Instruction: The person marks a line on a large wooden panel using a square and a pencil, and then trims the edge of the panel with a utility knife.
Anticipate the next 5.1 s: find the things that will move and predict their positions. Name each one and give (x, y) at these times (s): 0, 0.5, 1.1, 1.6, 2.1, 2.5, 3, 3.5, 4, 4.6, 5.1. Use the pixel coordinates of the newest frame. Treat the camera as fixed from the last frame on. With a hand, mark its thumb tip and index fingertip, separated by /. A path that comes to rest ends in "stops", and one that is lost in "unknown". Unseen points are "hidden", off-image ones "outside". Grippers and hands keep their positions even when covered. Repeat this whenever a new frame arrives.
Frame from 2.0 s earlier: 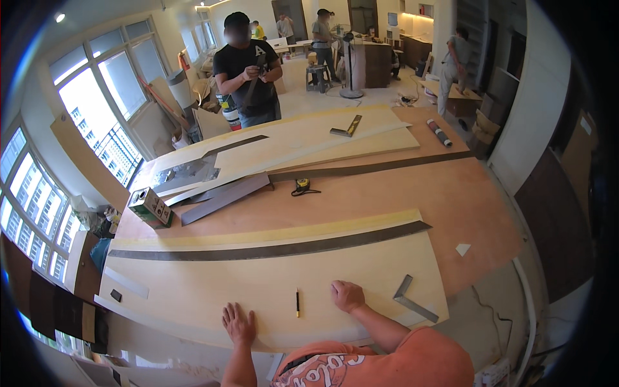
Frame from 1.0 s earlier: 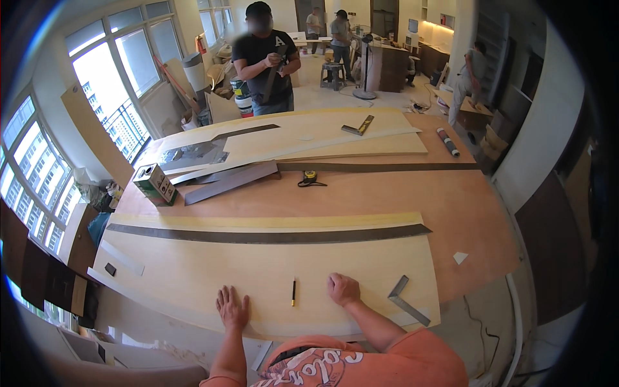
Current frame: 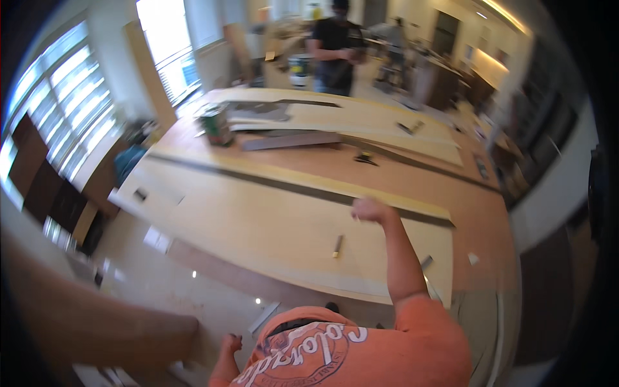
left hand: (243, 335)/(237, 337) (244, 357)/(245, 356) (272, 386)/(270, 384) (291, 372)/(293, 372) (281, 368)/(282, 372) (246, 351)/(245, 354) (251, 358)/(249, 359) (242, 360)/(241, 362) (248, 253)/(245, 245) (271, 224)/(257, 211) (264, 207)/(248, 198)
right hand: (352, 213)/(354, 214) (272, 251)/(280, 252) (266, 228)/(277, 232) (256, 228)/(266, 230) (287, 239)/(300, 225) (307, 222)/(311, 220) (301, 234)/(311, 220) (304, 236)/(314, 222) (302, 236)/(313, 223) stops

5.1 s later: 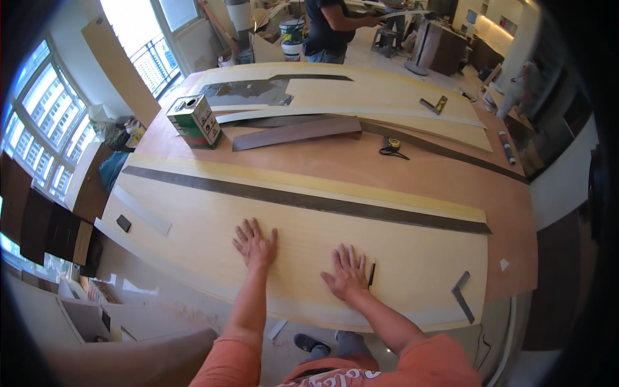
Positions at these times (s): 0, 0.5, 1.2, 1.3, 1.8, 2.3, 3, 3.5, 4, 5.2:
left hand: (275, 229)/(251, 218) (267, 235)/(244, 223) (260, 239)/(240, 226) (260, 238)/(240, 225) (260, 237)/(240, 225) (267, 236)/(245, 224) unknown
right hand: (325, 270)/(336, 248) (316, 262)/(307, 241) (314, 240)/(319, 242) (315, 239)/(322, 242) (314, 239)/(321, 242) (317, 239)/(322, 241) (319, 235)/(322, 236) (320, 236)/(321, 234) (324, 238)/(326, 237) (321, 243)/(325, 240)

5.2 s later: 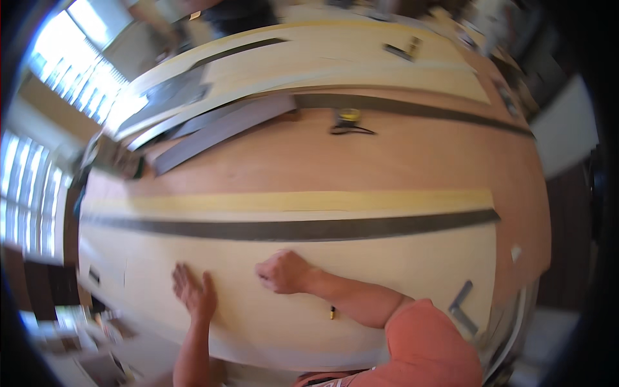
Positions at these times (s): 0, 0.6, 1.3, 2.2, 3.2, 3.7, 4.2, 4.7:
right hand: (265, 278)/(269, 274) (254, 278)/(262, 275) (259, 269)/(273, 269) (257, 276)/(264, 273) (259, 269)/(268, 267) (408, 251)/(421, 239) stops

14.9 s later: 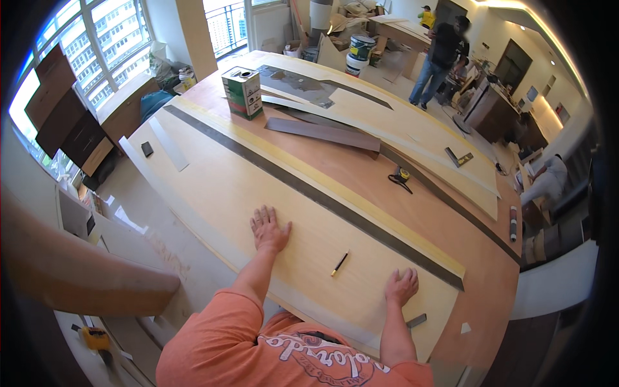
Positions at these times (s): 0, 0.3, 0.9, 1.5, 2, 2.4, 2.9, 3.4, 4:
silver utility knife: hidden hidden hidden hidden (456, 119) (456, 119) (434, 161) (434, 185) (444, 200)
right hand: (397, 270)/(410, 268) (397, 269)/(410, 267) (395, 269)/(407, 268) (394, 269)/(406, 268) (395, 269)/(407, 268) (414, 253)/(416, 254) (416, 177)/(432, 179) (431, 206)/(435, 201) (438, 212)/(440, 209)

